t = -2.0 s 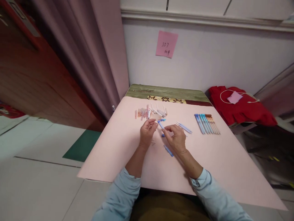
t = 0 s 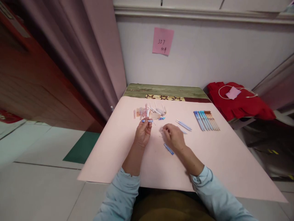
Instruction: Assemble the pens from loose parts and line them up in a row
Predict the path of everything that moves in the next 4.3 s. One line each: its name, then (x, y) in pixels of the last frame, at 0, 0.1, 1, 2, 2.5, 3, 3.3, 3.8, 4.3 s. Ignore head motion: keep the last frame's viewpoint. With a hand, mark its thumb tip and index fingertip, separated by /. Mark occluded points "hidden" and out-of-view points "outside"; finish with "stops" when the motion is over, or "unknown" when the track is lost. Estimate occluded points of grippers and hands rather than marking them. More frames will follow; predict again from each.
blue pen upper barrel: (147, 121) (148, 121) (160, 124) (161, 125) (162, 125) (161, 125) (161, 126) (166, 124) (165, 126)
left hand: (148, 120)/(147, 118) (149, 121)/(148, 118) (163, 125)/(161, 122) (161, 126)/(161, 124) (162, 125)/(161, 124) (163, 126)/(162, 124) (164, 128)/(163, 125) (160, 123)/(162, 123) (158, 122)/(164, 125)
right hand: (165, 129)/(163, 130) (171, 124)/(170, 121) (168, 125)/(169, 124) (164, 129)/(165, 124) (167, 128)/(168, 125) (167, 127)/(167, 125) (167, 127)/(167, 125) (172, 126)/(172, 124) (171, 126)/(172, 124)

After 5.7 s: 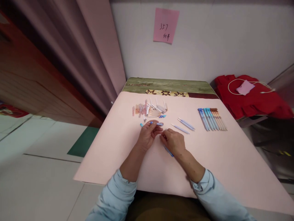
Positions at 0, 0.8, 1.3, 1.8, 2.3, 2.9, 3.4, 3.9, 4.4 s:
blue pen upper barrel: (157, 123) (159, 125) (161, 127) (162, 128) (155, 123) (153, 122) (157, 124) (156, 125) (160, 127)
left hand: (157, 123)/(157, 122) (159, 124)/(159, 124) (160, 125)/(161, 127) (159, 125)/(161, 128) (155, 122)/(156, 124) (151, 121)/(152, 121) (154, 124)/(155, 123) (155, 125)/(157, 123) (160, 126)/(160, 125)
right hand: (163, 135)/(164, 137) (168, 130)/(167, 129) (165, 130)/(167, 130) (164, 131)/(165, 128) (171, 128)/(170, 125) (164, 131)/(163, 131) (165, 130)/(164, 131) (170, 126)/(171, 125) (169, 129)/(167, 128)

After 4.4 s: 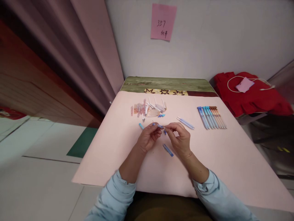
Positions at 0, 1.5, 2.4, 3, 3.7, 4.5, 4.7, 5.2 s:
blue pen upper barrel: (159, 126) (151, 121) (150, 123) (152, 123) (153, 123) stops
light blue pen body with refill: hidden (179, 128) (174, 123) (175, 126) (176, 126) (172, 128) stops
left hand: (158, 125)/(158, 125) (149, 122)/(150, 120) (149, 122)/(149, 121) (153, 124)/(152, 122) (154, 124)/(153, 122) (157, 125)/(155, 122) stops
right hand: (167, 129)/(166, 128) (181, 129)/(180, 126) (175, 124)/(175, 120) (173, 127)/(175, 124) (175, 126)/(176, 126) (170, 129)/(172, 127) stops

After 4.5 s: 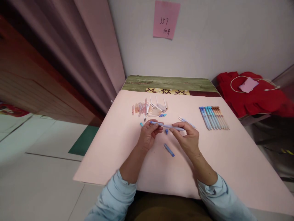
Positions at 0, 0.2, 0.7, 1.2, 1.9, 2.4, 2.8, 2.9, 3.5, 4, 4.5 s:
blue pen upper barrel: (157, 123) (156, 123) (156, 123) (156, 122) (154, 120) (154, 120) (152, 119) (152, 120) stops
light blue pen body with refill: (174, 128) (172, 128) (173, 129) (171, 130) (164, 129) (164, 128) (164, 129) (164, 130) (165, 130) (165, 130) (163, 129)
right hand: (172, 129)/(174, 126) (171, 129)/(172, 127) (171, 129)/(172, 128) (170, 128)/(171, 131) (167, 129)/(167, 132) (166, 131)/(167, 133) (163, 133)/(165, 131) (163, 133)/(166, 132) (163, 132)/(166, 132) (164, 132)/(166, 133) (166, 130)/(165, 135)

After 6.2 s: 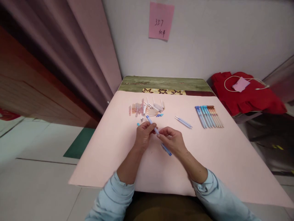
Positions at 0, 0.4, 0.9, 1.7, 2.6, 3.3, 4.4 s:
blue pen upper barrel: (150, 120) (150, 119) (151, 119) (179, 116) (174, 119) (172, 118) (169, 119)
light blue pen body with refill: (157, 131) (158, 132) (159, 130) (182, 127) (182, 131) (179, 129) (176, 131)
small blue pen top cap: (158, 115) (158, 115) (158, 115) hidden (171, 109) (171, 110) (167, 110)
left hand: (156, 124)/(155, 127) (156, 124)/(156, 127) (157, 123)/(157, 126) (160, 115)/(160, 116) (170, 106)/(169, 107) (172, 107)/(167, 109) (172, 110)/(165, 110)
right hand: (158, 135)/(159, 135) (157, 136)/(158, 134) (160, 134)/(160, 134) (183, 131)/(182, 131) (187, 137)/(186, 139) (180, 134)/(179, 134) (177, 137)/(178, 139)

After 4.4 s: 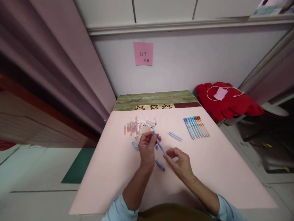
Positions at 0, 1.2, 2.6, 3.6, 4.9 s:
blue pen upper barrel: (158, 141) (157, 143) (160, 145) (185, 122) (186, 124)
light blue pen body with refill: (164, 151) (164, 153) (167, 155) (188, 130) (190, 132)
small blue pen top cap: (154, 133) (153, 135) (156, 135) (183, 118) (184, 120)
left hand: (157, 135)/(153, 133) (152, 133)/(150, 132) (158, 137)/(157, 138) (123, 154)/(122, 150) (123, 155)/(123, 153)
right hand: (166, 155)/(167, 157) (167, 158)/(168, 158) (169, 158)/(170, 160) (191, 135)/(191, 136) (182, 137)/(182, 138)

